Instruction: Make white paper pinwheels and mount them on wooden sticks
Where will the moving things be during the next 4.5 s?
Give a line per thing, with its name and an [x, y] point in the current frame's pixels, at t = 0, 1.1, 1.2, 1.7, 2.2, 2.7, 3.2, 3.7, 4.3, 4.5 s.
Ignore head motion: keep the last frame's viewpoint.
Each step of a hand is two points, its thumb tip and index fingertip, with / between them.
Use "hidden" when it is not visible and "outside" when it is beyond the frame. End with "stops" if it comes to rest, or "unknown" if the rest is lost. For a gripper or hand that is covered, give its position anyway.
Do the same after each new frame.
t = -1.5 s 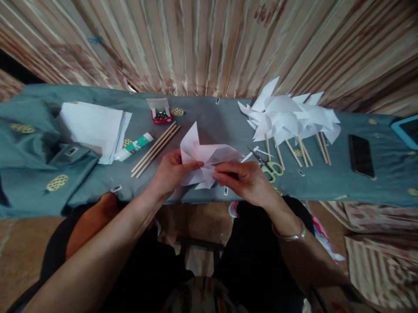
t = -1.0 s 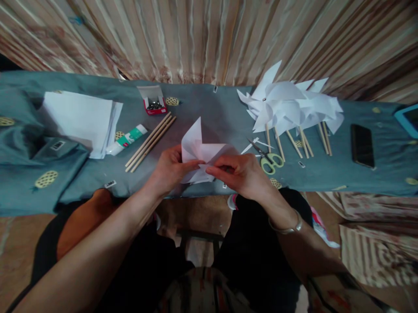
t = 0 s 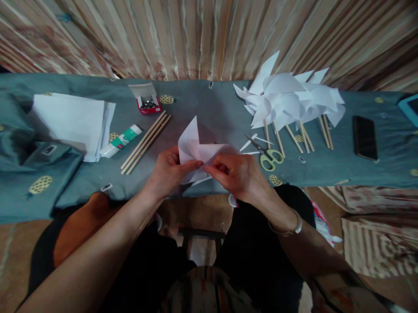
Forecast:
white paper pinwheel: [203, 163] [203, 166] [203, 166] [204, 166] [201, 156] [190, 146] [200, 152] [202, 147] stops
left hand: [208, 163]/[199, 156] [207, 166]/[200, 158] [207, 167]/[200, 159] [209, 169]/[202, 154] [204, 157]/[198, 152] [192, 147]/[188, 146] [204, 155]/[198, 149] unknown
right hand: [204, 168]/[210, 173] [204, 168]/[210, 172] [204, 168]/[211, 172] [205, 167]/[211, 171] [209, 160]/[212, 151] [225, 145]/[222, 141] [206, 157]/[207, 145] [201, 148]/[210, 139] [205, 144]/[212, 137] [204, 146]/[212, 138]

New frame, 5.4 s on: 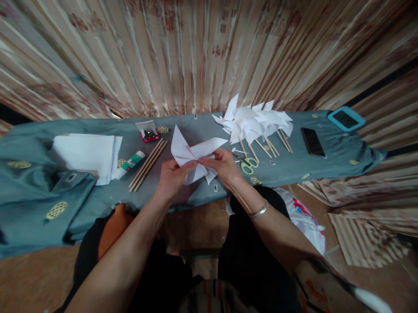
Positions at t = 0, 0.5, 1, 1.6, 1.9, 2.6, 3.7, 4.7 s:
white paper pinwheel: [197, 161] [185, 149] [133, 147] [101, 143] [83, 142] [82, 136] [85, 135] [96, 135]
left hand: [200, 162]/[196, 160] [187, 152]/[182, 150] [139, 148]/[134, 149] [106, 146]/[102, 144] [87, 145]/[84, 143] [86, 139]/[84, 139] [91, 139]/[89, 141] [102, 136]/[99, 139]
right hand: [197, 160]/[201, 154] [209, 143]/[207, 140] [226, 145]/[223, 144] [235, 149]/[231, 149] [196, 158]/[192, 158] [151, 134]/[152, 137] [147, 135]/[151, 135] [163, 135]/[164, 138]

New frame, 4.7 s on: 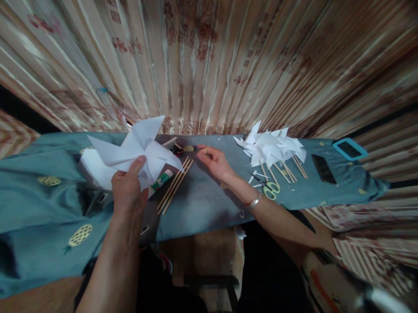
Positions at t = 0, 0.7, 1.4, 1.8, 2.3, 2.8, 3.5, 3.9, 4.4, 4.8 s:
white paper pinwheel: [142, 155] [199, 171] [195, 170] [196, 170] [196, 170] [200, 173] [201, 177] [217, 188] [222, 192] [221, 193]
metal thumbtack: [197, 151] [234, 182] [235, 175] [232, 179] [231, 183] [228, 185] [227, 185] [225, 196] stops
left hand: [149, 156]/[144, 158] [204, 173]/[197, 170] [199, 172]/[193, 169] [200, 171]/[193, 169] [198, 172]/[194, 168] [202, 175]/[197, 172] [203, 179]/[198, 177] [220, 190]/[214, 187] [226, 195]/[221, 190] [225, 195]/[220, 191]
right hand: [196, 155]/[196, 158] [233, 182]/[236, 184] [238, 177]/[235, 177] [232, 180]/[230, 183] [233, 186]/[231, 185] [229, 189]/[226, 189] [229, 185]/[226, 188] [230, 197]/[227, 199] stops

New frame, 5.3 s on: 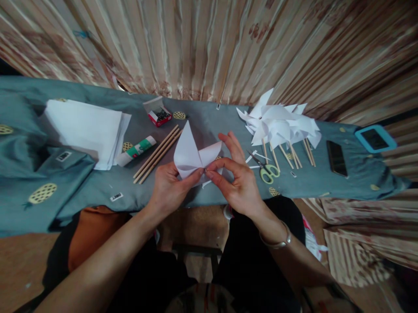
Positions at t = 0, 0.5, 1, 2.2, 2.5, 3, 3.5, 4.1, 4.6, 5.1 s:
white paper pinwheel: [202, 167] [201, 166] [202, 167] [204, 170] [204, 170] [205, 171] [205, 172] [207, 173] [208, 169] [214, 166]
metal thumbtack: [205, 170] [204, 170] [205, 172] [208, 176] [209, 177] [209, 177] [210, 179] [210, 180] [211, 174] [217, 172]
left hand: [205, 171]/[203, 164] [205, 170]/[203, 163] [206, 172]/[204, 166] [206, 175]/[205, 172] [206, 175]/[205, 175] [206, 177]/[206, 177] [207, 179]/[207, 178] [208, 178]/[208, 175] [212, 174]/[209, 171] [219, 174]/[214, 170]
right hand: [209, 173]/[207, 175] [207, 172]/[209, 166] [206, 174]/[230, 130] [209, 181]/[224, 134] [209, 179]/[224, 135] [209, 181]/[228, 134] [211, 183]/[216, 147] [212, 184]/[217, 148] [214, 178]/[216, 149] [218, 174]/[220, 149]

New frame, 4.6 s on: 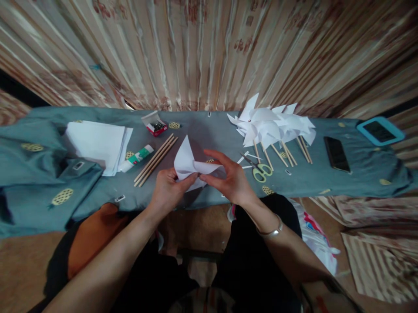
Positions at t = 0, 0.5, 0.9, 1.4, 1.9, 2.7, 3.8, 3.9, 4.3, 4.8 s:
white paper pinwheel: [196, 170] [201, 168] [203, 166] [203, 166] [204, 167] [204, 166] [205, 167] [205, 165] [195, 156] [206, 164]
metal thumbtack: [199, 175] [204, 172] [205, 170] [205, 171] [205, 171] [205, 169] [206, 169] [207, 167] [195, 156] [207, 164]
left hand: [199, 174]/[198, 173] [205, 174]/[202, 171] [206, 171]/[203, 170] [205, 171]/[203, 169] [205, 171]/[204, 169] [206, 171]/[206, 167] [207, 171]/[204, 168] [207, 168]/[203, 165] [198, 157]/[192, 153] [210, 166]/[204, 162]
right hand: [201, 178]/[202, 152] [204, 174]/[206, 152] [206, 171]/[207, 152] [206, 171]/[206, 156] [205, 171]/[206, 158] [207, 170]/[208, 156] [206, 171]/[213, 146] [208, 168]/[218, 140] [241, 142]/[232, 144] [210, 167]/[209, 165]

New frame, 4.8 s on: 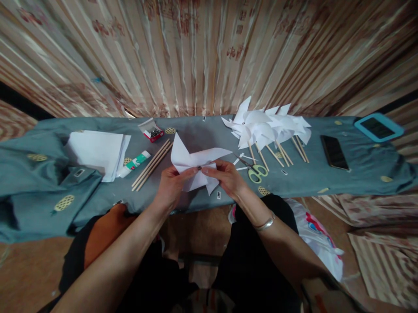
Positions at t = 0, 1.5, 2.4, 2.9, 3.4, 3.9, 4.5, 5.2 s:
white paper pinwheel: [199, 168] [205, 187] [206, 175] [207, 176] [207, 175] [212, 182] [205, 178] [212, 140]
wooden stick: [150, 163] [155, 156] hidden hidden hidden [190, 177] [188, 178] [193, 163]
metal thumbtack: [199, 168] hidden hidden hidden hidden hidden hidden [212, 140]
left hand: [201, 169]/[197, 165] [159, 161]/[163, 159] [191, 180]/[188, 180] [190, 181]/[188, 181] [188, 181]/[188, 184] [180, 183]/[188, 182] [180, 184]/[185, 181] [193, 172]/[189, 169]
right hand: [201, 171]/[202, 168] [211, 189]/[201, 179] [217, 174]/[212, 168] [217, 175]/[213, 169] [215, 174]/[213, 168] [219, 175]/[213, 168] [214, 174]/[211, 169] [232, 140]/[230, 134]

